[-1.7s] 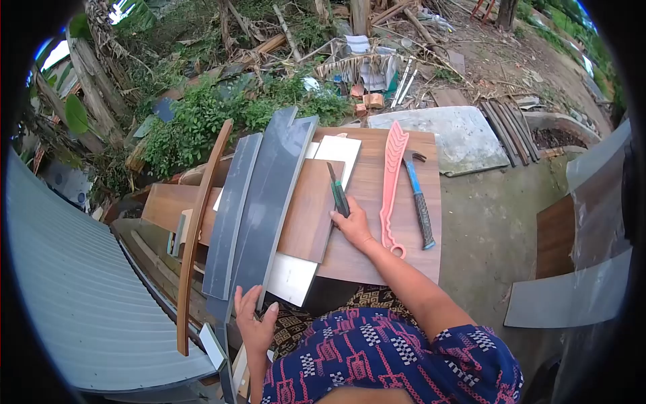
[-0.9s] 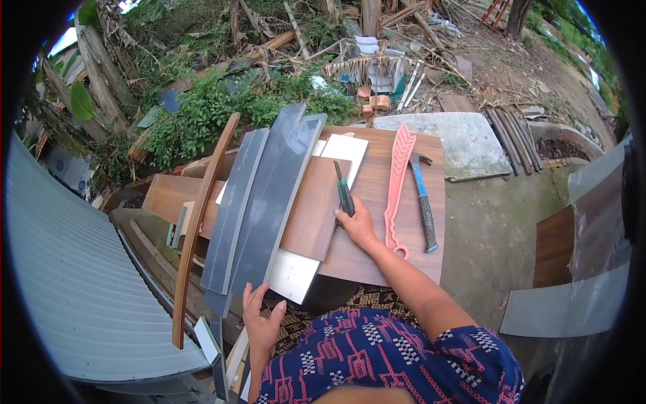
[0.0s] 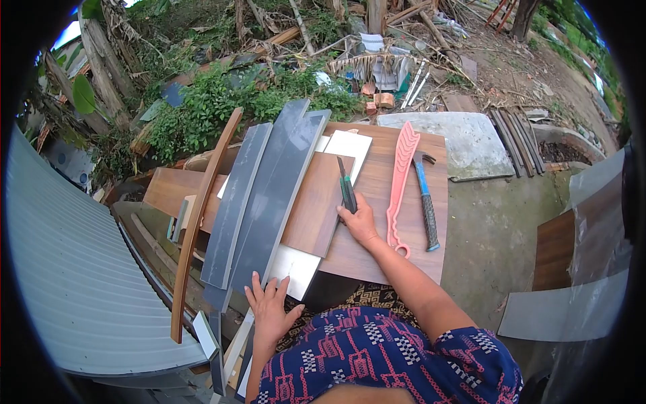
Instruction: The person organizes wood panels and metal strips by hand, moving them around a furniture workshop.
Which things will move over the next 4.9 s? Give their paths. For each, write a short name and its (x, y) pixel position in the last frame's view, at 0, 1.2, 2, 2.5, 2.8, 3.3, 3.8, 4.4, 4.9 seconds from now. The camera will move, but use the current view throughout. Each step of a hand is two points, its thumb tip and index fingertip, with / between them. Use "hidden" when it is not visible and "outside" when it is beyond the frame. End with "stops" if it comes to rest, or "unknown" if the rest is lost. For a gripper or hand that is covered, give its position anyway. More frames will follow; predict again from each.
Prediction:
green and black utility knife: (347, 189) (344, 189) (346, 189) (348, 187) (345, 190) (346, 189) (345, 190) (349, 187) (377, 207)
long brown wooden strip: (196, 216) (193, 227) (183, 231) (164, 243) (178, 258) (212, 269) (201, 236) (207, 223) (208, 224)
left hand: (302, 309)/(286, 282) (183, 280)/(199, 287) (153, 286)/(162, 274) (133, 275)/(139, 264) (165, 278)/(155, 263) (195, 286)/(181, 274) (174, 291)/(181, 284) (186, 282)/(198, 277) (199, 345)/(205, 341)
right hand: (340, 208)/(345, 199) (336, 208)/(343, 204) (337, 209)/(345, 202) (339, 208)/(346, 203) (337, 209)/(344, 205) (339, 208)/(345, 202) (338, 209)/(345, 204) (346, 198)/(355, 185) (378, 212)/(370, 193)

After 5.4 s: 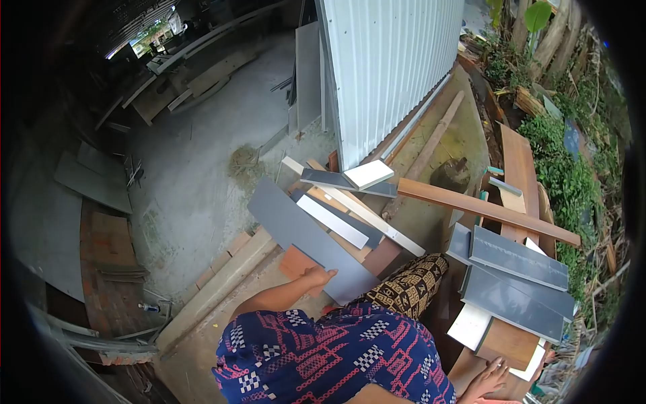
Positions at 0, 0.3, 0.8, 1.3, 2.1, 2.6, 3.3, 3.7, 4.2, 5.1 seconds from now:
red plastic stool: hidden hidden hidden hidden (302, 321) (302, 321) (302, 321) (302, 321) (302, 321) (347, 369)
left hand: (334, 269)/(323, 272) (349, 263)/(339, 279) (333, 286)/(330, 285) (422, 236)/(423, 206) (516, 334)/(540, 310) (512, 346)/(541, 312) (514, 337)/(539, 311) (518, 335)/(540, 311) (535, 330)/(554, 305) outside/(341, 382)
right hand: (492, 362)/(507, 364) (478, 358)/(497, 354) (469, 356)/(497, 356) (471, 353)/(496, 357) (477, 363)/(495, 363) (496, 390)/(520, 385) outside outside/(503, 401) stops

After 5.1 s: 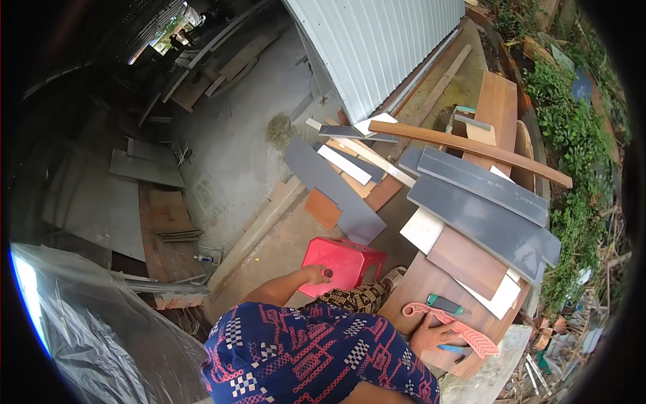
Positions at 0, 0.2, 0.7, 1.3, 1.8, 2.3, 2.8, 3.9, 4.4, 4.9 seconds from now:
left hand: (331, 282)/(326, 265) (340, 274)/(334, 260) (352, 267)/(345, 251) (298, 346)/(290, 331) (299, 352)/(303, 341) (272, 369)/(266, 368) (308, 370)/(322, 353) (161, 340)/(188, 335) (164, 253)/(174, 248) (172, 221)/(177, 214)
right hand: (431, 312)/(460, 323) (431, 312)/(460, 323) (431, 312)/(461, 321) (429, 317)/(460, 319) (428, 322)/(463, 317) (423, 330)/(458, 319) (420, 334)/(433, 324) (245, 306)/(252, 302) (233, 263)/(240, 257) (270, 298)/(277, 302)

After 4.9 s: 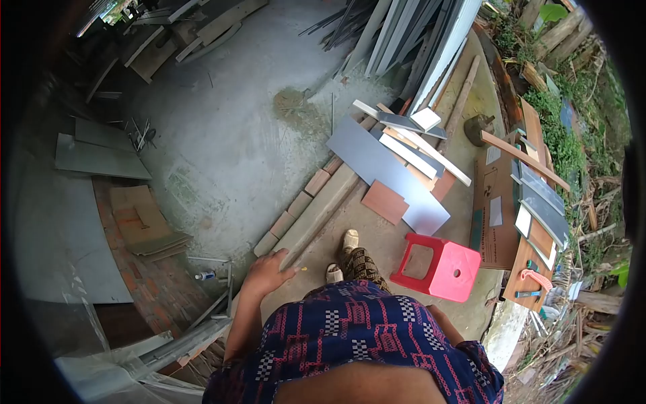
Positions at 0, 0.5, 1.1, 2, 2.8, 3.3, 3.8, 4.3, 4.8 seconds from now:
left hand: (297, 272)/(284, 251) (314, 166)/(309, 153) (278, 127)/(282, 124) (248, 102)/(247, 103) (226, 79)/(224, 80) (245, 30)/(244, 32) (239, 28)/(236, 33) (246, 15)/(243, 18) outside
right hand: (416, 312)/(420, 314) (402, 207)/(404, 207) (403, 290)/(401, 294) (315, 149)/(317, 154) (312, 80)/(312, 83) (284, 58)/(285, 61) (293, 20)/(296, 23) (292, 15)/(293, 17) outside

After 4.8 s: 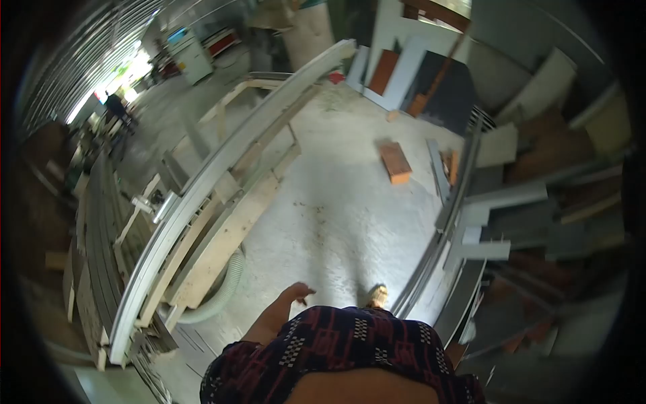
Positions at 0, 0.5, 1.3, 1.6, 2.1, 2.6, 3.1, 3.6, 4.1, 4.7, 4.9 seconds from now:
bunch of long dark gray metal strips: (442, 232) (442, 232) (442, 232) (442, 232) (442, 232) (442, 232) (442, 232) (442, 232) (450, 216) (452, 207) (458, 198)
left hand: (315, 291)/(307, 288) (317, 276)/(309, 280) (359, 175)/(350, 180) (368, 180)/(364, 185) (360, 141)/(359, 141) (375, 111)/(371, 114) (384, 154)/(386, 154) (420, 183)/(424, 183) stops
right hand: (426, 329)/(426, 334) (446, 240)/(446, 243) (421, 159)/(424, 161) (448, 158)/(451, 160) (441, 154)/(445, 160) (431, 166)/(433, 175) (446, 219)/(447, 224) (442, 246)/(446, 252) (445, 246)/(450, 247) (441, 244)/(443, 244) (447, 229)/(446, 232)

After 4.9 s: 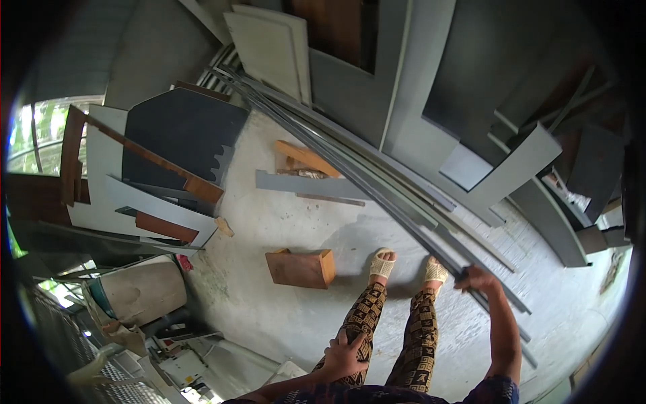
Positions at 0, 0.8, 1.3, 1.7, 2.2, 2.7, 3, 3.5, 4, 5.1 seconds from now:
bunch of long dark gray metal strips: (384, 202) outside outside hidden hidden hidden hidden hidden hidden hidden
left hand: (366, 364)/(364, 335) (304, 282)/(355, 275) (352, 354)/(354, 357) unknown

